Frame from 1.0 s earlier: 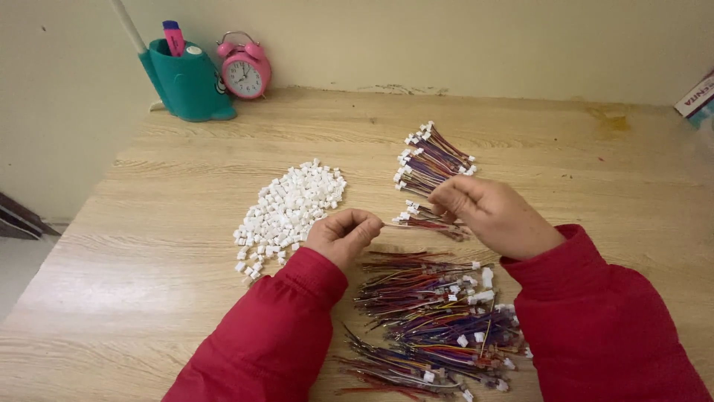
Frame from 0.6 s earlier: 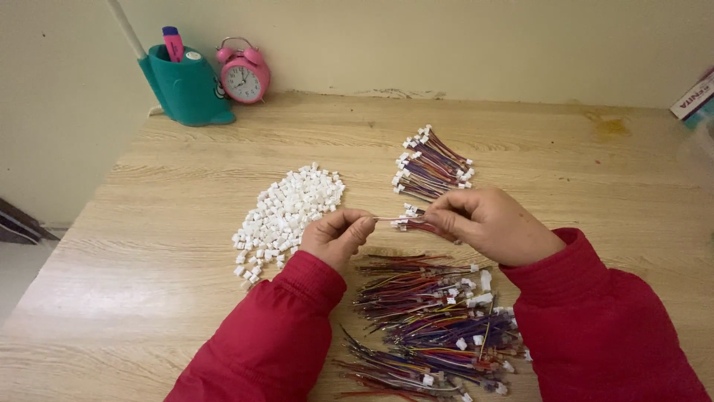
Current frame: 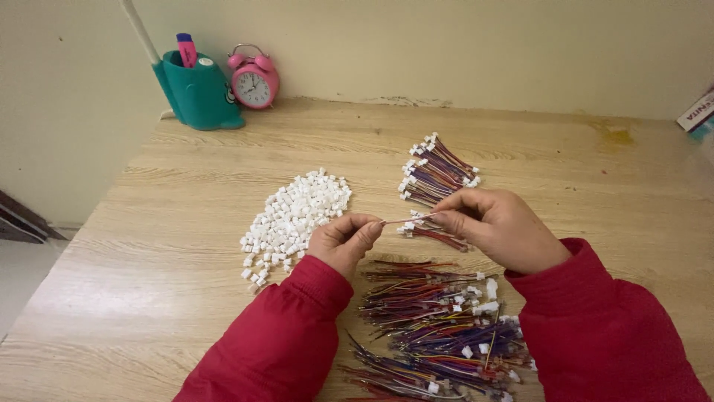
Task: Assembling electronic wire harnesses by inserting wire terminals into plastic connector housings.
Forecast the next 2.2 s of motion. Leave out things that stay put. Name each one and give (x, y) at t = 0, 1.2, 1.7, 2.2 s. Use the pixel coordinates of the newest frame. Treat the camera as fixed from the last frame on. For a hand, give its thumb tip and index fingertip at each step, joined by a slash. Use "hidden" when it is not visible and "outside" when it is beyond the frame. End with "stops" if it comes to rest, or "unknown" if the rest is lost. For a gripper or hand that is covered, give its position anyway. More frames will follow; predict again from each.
thin reddish wire: (411, 219) (409, 232) stops
left hand: (380, 224)/(378, 221) (398, 235)/(394, 234) stops
right hand: (435, 218)/(429, 217) (406, 240)/(402, 233) stops

